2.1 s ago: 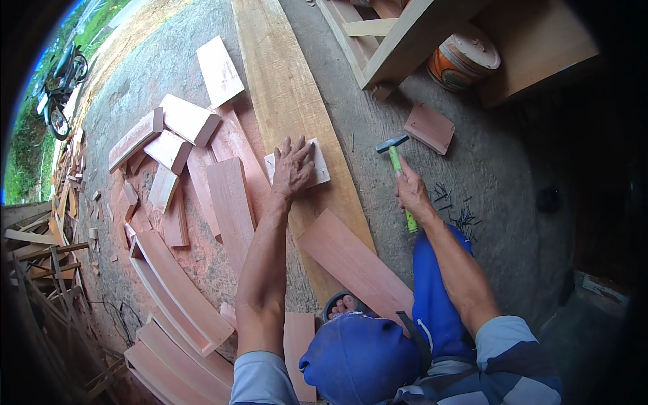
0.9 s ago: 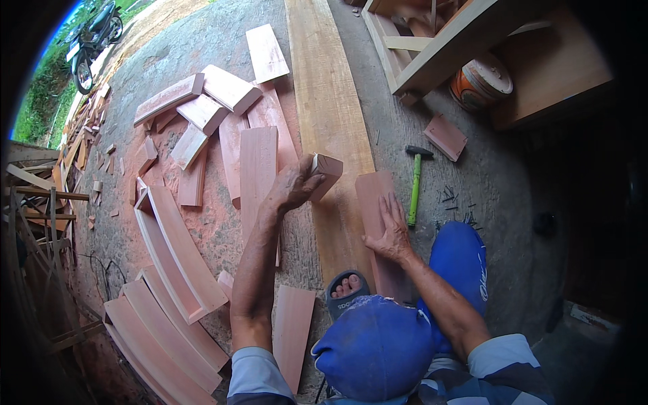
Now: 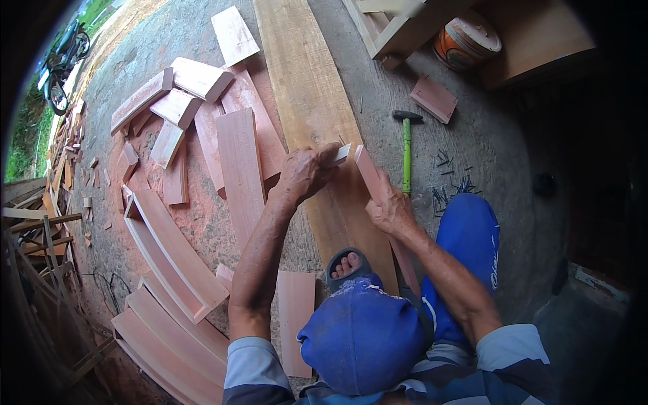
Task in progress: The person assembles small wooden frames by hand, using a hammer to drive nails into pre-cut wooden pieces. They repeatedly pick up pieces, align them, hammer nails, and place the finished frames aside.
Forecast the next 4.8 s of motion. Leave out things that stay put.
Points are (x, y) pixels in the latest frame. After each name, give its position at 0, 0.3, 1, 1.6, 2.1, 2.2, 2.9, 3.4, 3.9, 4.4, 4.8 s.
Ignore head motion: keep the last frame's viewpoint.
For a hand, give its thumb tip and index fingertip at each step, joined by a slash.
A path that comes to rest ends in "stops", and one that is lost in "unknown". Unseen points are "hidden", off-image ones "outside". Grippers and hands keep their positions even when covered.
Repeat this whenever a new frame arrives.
green-handled hammer: (407, 146) (407, 146) (407, 146) (407, 146) (407, 146) (407, 146) (408, 141) (394, 130) (370, 136) (381, 109) (377, 114)
short pale wooden block with nails: (330, 160) (343, 155) (340, 179) (342, 177) (347, 175) (347, 175) (316, 133) (317, 138) (316, 138) (313, 128) (302, 121)
long pink mitred plank: (388, 218) (389, 214) (372, 225) (368, 217) (373, 224) (374, 227) (372, 222) stops
left hand: (335, 169)/(337, 147) (333, 168)/(336, 154) (340, 187)/(340, 175) (343, 194)/(343, 176) (336, 186)/(335, 176) (338, 184)/(337, 175) (324, 148)/(323, 122) (332, 161)/(319, 117) (332, 157)/(318, 116) (312, 145)/(313, 119) (304, 132)/(305, 124)
right hand: (375, 204)/(381, 166) (379, 192)/(384, 158) (360, 221)/(372, 187) (355, 214)/(370, 194) (358, 171)/(361, 182) (360, 169)/(360, 179) (401, 143)/(412, 128) (398, 148)/(393, 122) (382, 156)/(361, 129) (383, 128)/(389, 95) (378, 128)/(377, 102)

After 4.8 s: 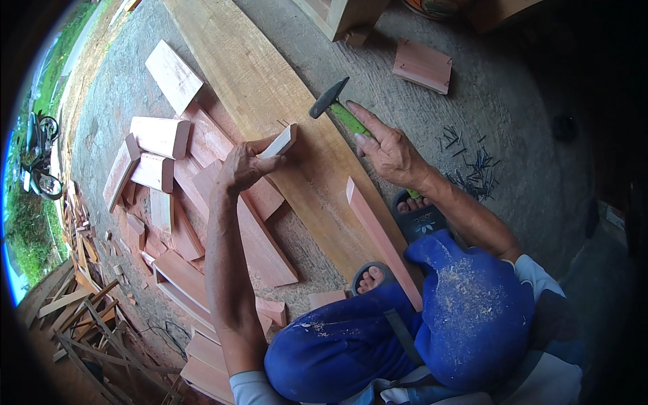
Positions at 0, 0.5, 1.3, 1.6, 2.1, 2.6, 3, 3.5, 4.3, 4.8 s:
green-handled hammer: (353, 125) (358, 142) (346, 160) (342, 165) (343, 164) (342, 174) (343, 171) (346, 170) (354, 168) (358, 170)
short pale wooden block with nails: (276, 147) (308, 167) (333, 194) (334, 198) (335, 195) (336, 201) (340, 201) stops
left hand: (282, 162)/(281, 146) (307, 184)/(301, 167) (335, 211)/(330, 190) (329, 215)/(330, 195) (332, 212)/(331, 191) (335, 216)/(335, 196) (337, 215)/(334, 199) (336, 213)/(332, 201) (335, 217)/(335, 195) (334, 214)/(334, 195)
right hand: (361, 138)/(351, 103) (361, 164)/(349, 147) (360, 182)/(353, 180) (357, 185)/(352, 183) (359, 185)/(357, 182) (359, 189)/(355, 188) (360, 186)/(357, 187) (358, 186)/(355, 185) (360, 189)/(356, 187) (364, 184)/(356, 184)

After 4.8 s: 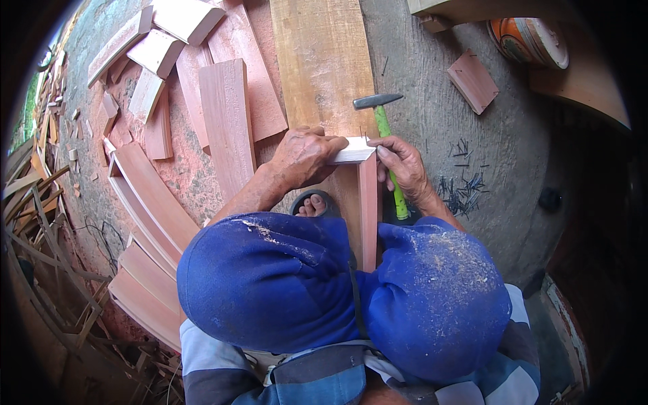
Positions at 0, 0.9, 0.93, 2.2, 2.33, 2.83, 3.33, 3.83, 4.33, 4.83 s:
green-handled hammer: (386, 135) (383, 133) (383, 132) (396, 105) (398, 72) (404, 104) (442, 33) (414, 51) (411, 126) (406, 142)
short pale wooden block with nails: (345, 151) (343, 154) (343, 153) (345, 150) (343, 150) (347, 151) (350, 152) (347, 155) (350, 158) (351, 163)
right hand: (378, 149)/(368, 145) (371, 148)/(371, 153) (372, 149)/(371, 154) (407, 107)/(388, 96) (414, 79)/(394, 66) (413, 95)/(395, 83) (408, 103)/(388, 85) (420, 73)/(405, 57) (418, 109)/(401, 92) (411, 117)/(396, 98)

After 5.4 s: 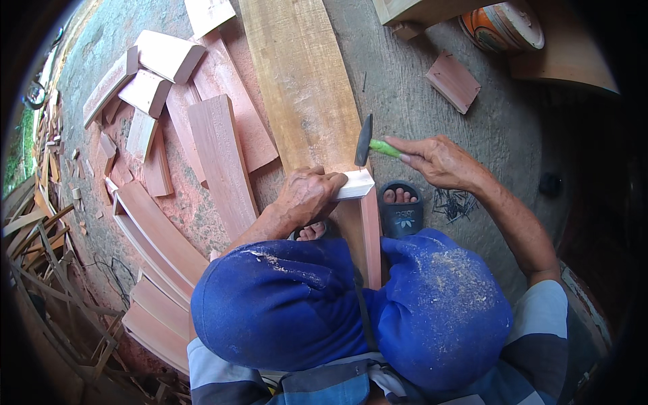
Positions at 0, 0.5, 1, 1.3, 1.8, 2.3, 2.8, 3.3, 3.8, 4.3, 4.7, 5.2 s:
green-handled hammer: (392, 151) (395, 126) (393, 127) (393, 127) (393, 127) (393, 127) (393, 127) (393, 127) (393, 127) (393, 127) (393, 127) (400, 132)
short pale wooden block with nails: (343, 185) (342, 185) (344, 198) (355, 216) (377, 179) (372, 164) (375, 156) (369, 152) (363, 155) (364, 154) (369, 151) (374, 152)
long pink mitred plank: (371, 237) (371, 237) (372, 229) (363, 243) (345, 223) (311, 192) (327, 191) (349, 203) (362, 212) (361, 208) (356, 213) (364, 210)
left hand: (333, 196)/(335, 187) (341, 199)/(349, 168) (261, 175)/(290, 171) (332, 209)/(330, 192) (349, 202)/(335, 190) (358, 187)/(334, 151) (374, 182)/(339, 145) (364, 169)/(334, 145) (357, 174)/(334, 145) (367, 170)/(345, 149) (360, 167)/(341, 151) (361, 165)/(343, 150)
right hand: (401, 160)/(386, 141) (395, 136)/(397, 123) (365, 238)/(373, 211) (384, 227)/(387, 223) (373, 219)/(379, 224) (381, 226)/(374, 214) (385, 168)/(377, 153) (371, 169)/(375, 152) (364, 166)/(368, 150) (370, 156)/(370, 150) (388, 134)/(379, 101) (399, 117)/(404, 104)

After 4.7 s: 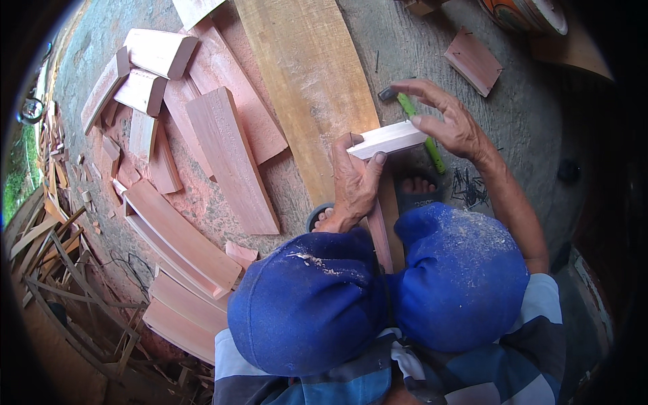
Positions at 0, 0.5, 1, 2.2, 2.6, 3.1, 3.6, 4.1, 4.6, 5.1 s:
green-handled hammer: (413, 113) (420, 115) (420, 103) (392, 106) (397, 32) (390, 74) (389, 122) (386, 32) (377, 80) (426, 94)
short pale wooden block with nails: (388, 139) (393, 140) (393, 139) (393, 141) (393, 138) (391, 143) (389, 150) (394, 149) (393, 149) (395, 156)
left hand: (378, 155)/(357, 139) (379, 154)/(360, 138) (380, 154)/(359, 138) (380, 154)/(359, 137) (378, 155)/(358, 138) (384, 164)/(347, 137) (382, 173)/(332, 138) (383, 176)/(336, 139) (386, 171)/(337, 141) (386, 190)/(350, 147)
right hand: (409, 123)/(398, 86) (418, 99)/(424, 86) (404, 100)/(404, 83) (402, 106)/(380, 91) (406, 59)/(389, 36) (407, 70)/(387, 55) (402, 122)/(384, 110) (400, 57)/(384, 32) (401, 129)/(375, 118) (432, 96)/(431, 80)

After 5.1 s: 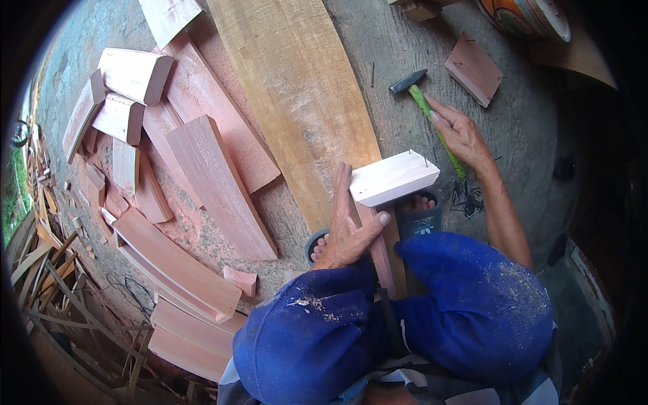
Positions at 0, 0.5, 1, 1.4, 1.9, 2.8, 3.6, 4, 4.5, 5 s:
green-handled hammer: (428, 113) (427, 113) (427, 113) (427, 113) (427, 113) (427, 113) (430, 123) (344, 88) (89, 241) (188, 165)
short pale wooden block with nails: (394, 178) (412, 186) (396, 189) (371, 132) (279, 69) (268, 67) (268, 66) (267, 63) (261, 67) (267, 61)
long pink mitred plank: (378, 246) (393, 246) (384, 245) (361, 217) (306, 182) (305, 178) (307, 175) (311, 175) stops
left hand: (387, 217)/(345, 169) (371, 191)/(374, 183) (355, 193)/(355, 188) (310, 141)/(322, 132) (233, 95)/(253, 86) (213, 90)/(251, 85) (265, 107)/(234, 83) (272, 115)/(231, 89) (268, 114)/(229, 91) (271, 108)/(231, 86)
right hand: (432, 111)/(429, 91) (442, 175)/(432, 159) (426, 171)/(412, 161) (405, 105)/(392, 114) (273, 44)/(292, 46) (265, 40)/(283, 46) (433, 139)/(443, 120) (384, 122)/(376, 82) (301, 121)/(215, 74) (309, 110)/(244, 77)

